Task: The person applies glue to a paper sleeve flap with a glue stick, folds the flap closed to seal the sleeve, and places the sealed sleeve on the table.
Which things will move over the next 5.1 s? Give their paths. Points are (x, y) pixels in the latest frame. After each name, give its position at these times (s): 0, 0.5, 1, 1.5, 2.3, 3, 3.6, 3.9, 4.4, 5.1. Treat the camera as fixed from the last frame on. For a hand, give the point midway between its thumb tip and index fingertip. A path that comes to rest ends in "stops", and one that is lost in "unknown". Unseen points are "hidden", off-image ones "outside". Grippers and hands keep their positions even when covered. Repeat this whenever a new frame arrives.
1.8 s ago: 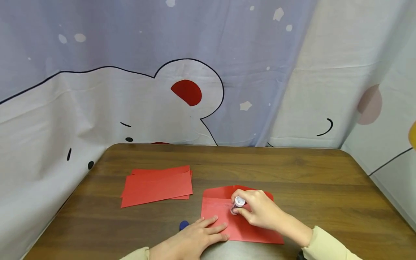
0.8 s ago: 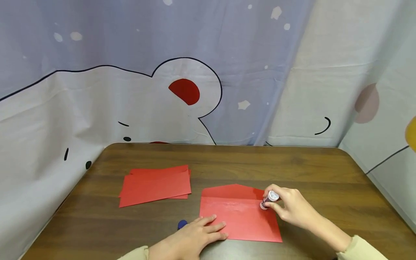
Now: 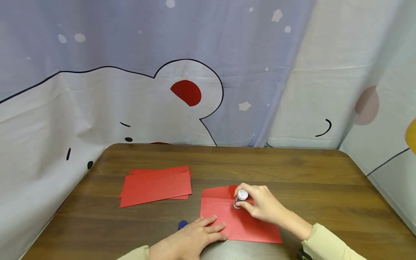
blue and white glue stick: (240, 199) (207, 199) (210, 191) (230, 183) (260, 184) (277, 189) (279, 193) (279, 193) (282, 187) (260, 176)
left hand: (223, 251) (222, 249) (224, 244) (223, 239) (223, 221) (226, 198) (225, 201) (225, 201) (225, 205) (224, 212)
right hand: (236, 199) (202, 199) (207, 188) (228, 179) (263, 183) (280, 188) (283, 192) (283, 193) (284, 187) (265, 176)

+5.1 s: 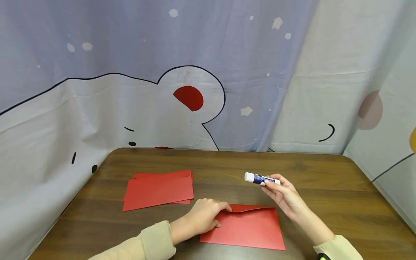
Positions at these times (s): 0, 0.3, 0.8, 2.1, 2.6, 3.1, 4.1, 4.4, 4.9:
blue and white glue stick: (262, 181) (254, 182) (250, 189) stops
left hand: (226, 217) (225, 219) (225, 220) (231, 224) (237, 225) (239, 227) (228, 222) (232, 221) (232, 224)
right hand: (266, 180) (258, 181) (253, 187) (251, 192) stops

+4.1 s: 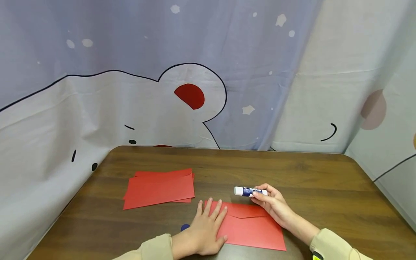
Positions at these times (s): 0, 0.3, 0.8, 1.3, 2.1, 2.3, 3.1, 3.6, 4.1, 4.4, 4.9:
left hand: (229, 221) (233, 221) (232, 223) (249, 222) (258, 225) (260, 225) (268, 229) (266, 227) (235, 217) (228, 217) (221, 215)

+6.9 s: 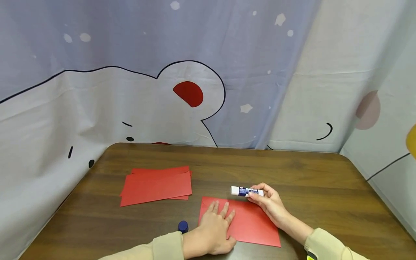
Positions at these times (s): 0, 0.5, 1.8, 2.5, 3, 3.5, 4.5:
red paper envelope: (239, 221) (239, 221) (239, 222) (236, 214) (229, 203) (201, 182) (160, 186)
blue and white glue stick: (247, 192) (247, 193) (260, 187) (265, 181) (275, 183) (280, 184) (277, 188)
left hand: (236, 223) (222, 217) (215, 214) (210, 200) (202, 183) (172, 165) (134, 172)
right hand: (250, 191) (250, 192) (265, 186) (269, 181) (280, 182) (286, 184) (283, 187)

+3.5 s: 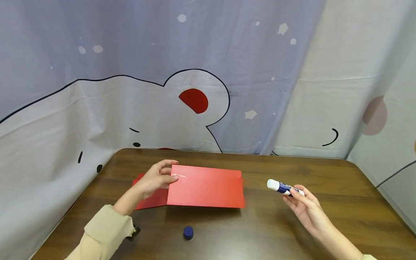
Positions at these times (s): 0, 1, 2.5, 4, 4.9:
red paper envelope: (206, 187) (165, 191) stops
blue and white glue stick: (285, 189) (282, 193) (254, 190) (249, 195) (247, 196)
left hand: (178, 169) (140, 177) (245, 189) (244, 195) (241, 197)
right hand: (291, 189) (289, 192) (261, 189) (263, 199) (261, 202)

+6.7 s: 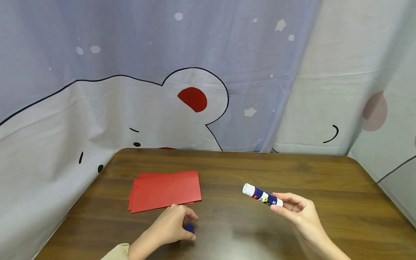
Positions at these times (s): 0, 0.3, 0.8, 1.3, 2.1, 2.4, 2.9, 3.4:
blue and white glue stick: (263, 196) (264, 199) (258, 207) (252, 211) (255, 215) (257, 218) (257, 219) (256, 222)
blue glue stick cap: (189, 230) (188, 231) (204, 209) (224, 207) (231, 213) (232, 215) stops
left hand: (198, 229) (191, 233) (206, 209) (223, 208) (233, 214) (233, 216) (236, 217) (236, 220)
right hand: (271, 200) (272, 202) (266, 208) (262, 212) (264, 215) (265, 219) (266, 219) (263, 222)

